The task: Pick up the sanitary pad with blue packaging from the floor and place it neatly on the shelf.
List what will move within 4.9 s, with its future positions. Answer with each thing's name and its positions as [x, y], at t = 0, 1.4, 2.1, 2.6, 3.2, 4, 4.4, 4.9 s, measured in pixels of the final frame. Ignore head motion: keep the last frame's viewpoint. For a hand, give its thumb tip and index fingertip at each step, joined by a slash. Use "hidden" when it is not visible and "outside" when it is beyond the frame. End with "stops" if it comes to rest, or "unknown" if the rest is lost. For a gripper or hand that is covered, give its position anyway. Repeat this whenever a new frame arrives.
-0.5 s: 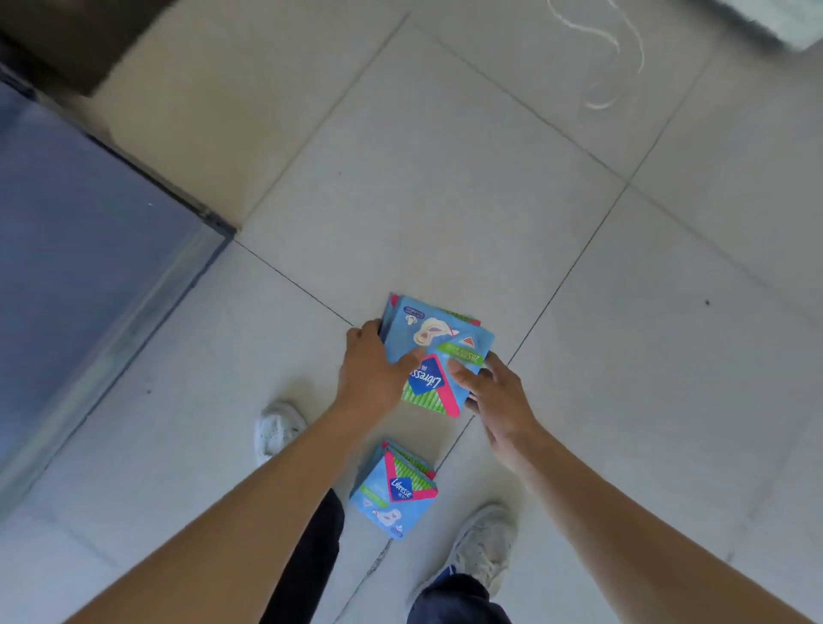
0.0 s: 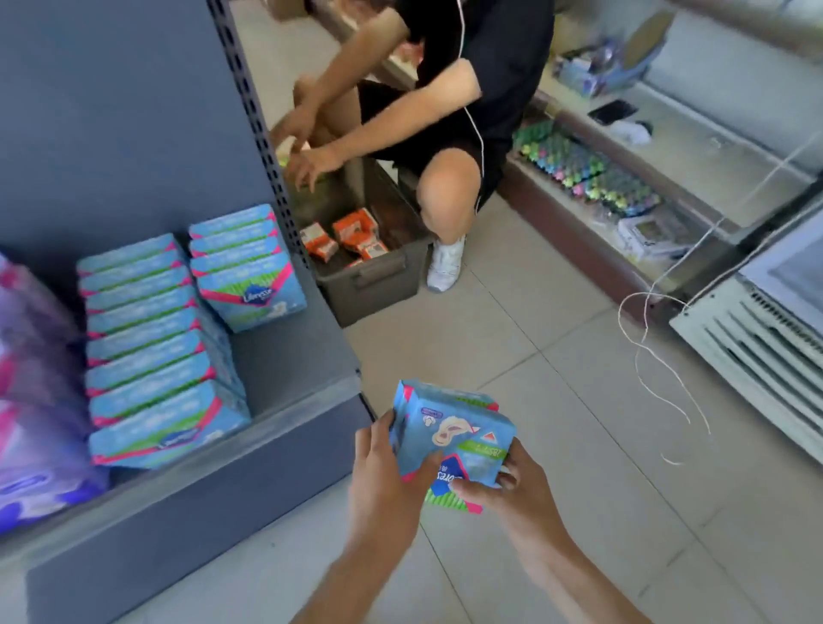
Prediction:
pair of blue sanitary pad packs: [450, 444] [266, 317] stops
pair of blue sanitary pad packs: outside outside outside outside outside outside outside [331, 484]
left hand: [439, 450]/[406, 409] [284, 382]/[262, 365] [345, 417]/[349, 373] [471, 604]/[479, 557] outside outside outside [325, 502]/[291, 473]
right hand: [457, 502]/[464, 445] [268, 340]/[286, 293] [375, 414]/[364, 351] outside/[518, 577] outside outside outside [313, 533]/[355, 464]

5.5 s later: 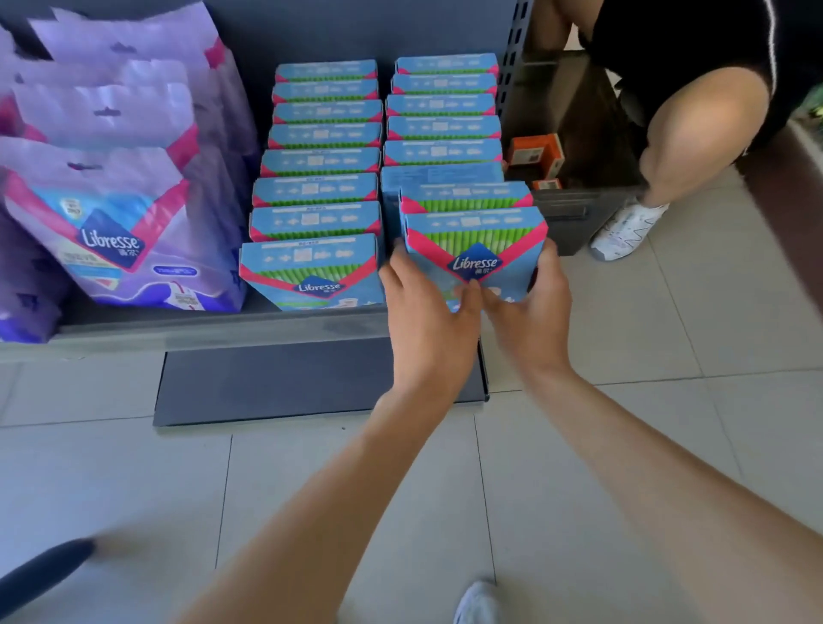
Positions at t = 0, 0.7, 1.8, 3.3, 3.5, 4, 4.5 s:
pair of blue sanitary pad packs: [472, 244] [441, 237] [448, 251] stops
left hand: [474, 272]/[414, 239] [456, 310]/[417, 259] [314, 322]/[336, 227] [350, 130]/[330, 98] [348, 104]/[323, 62] [354, 101]/[332, 61] outside
right hand: [458, 284]/[505, 242] [429, 272]/[478, 243] [429, 285]/[429, 227] [387, 116]/[414, 89] [413, 72]/[441, 44] [390, 80]/[416, 49] [118, 67]/[163, 104]

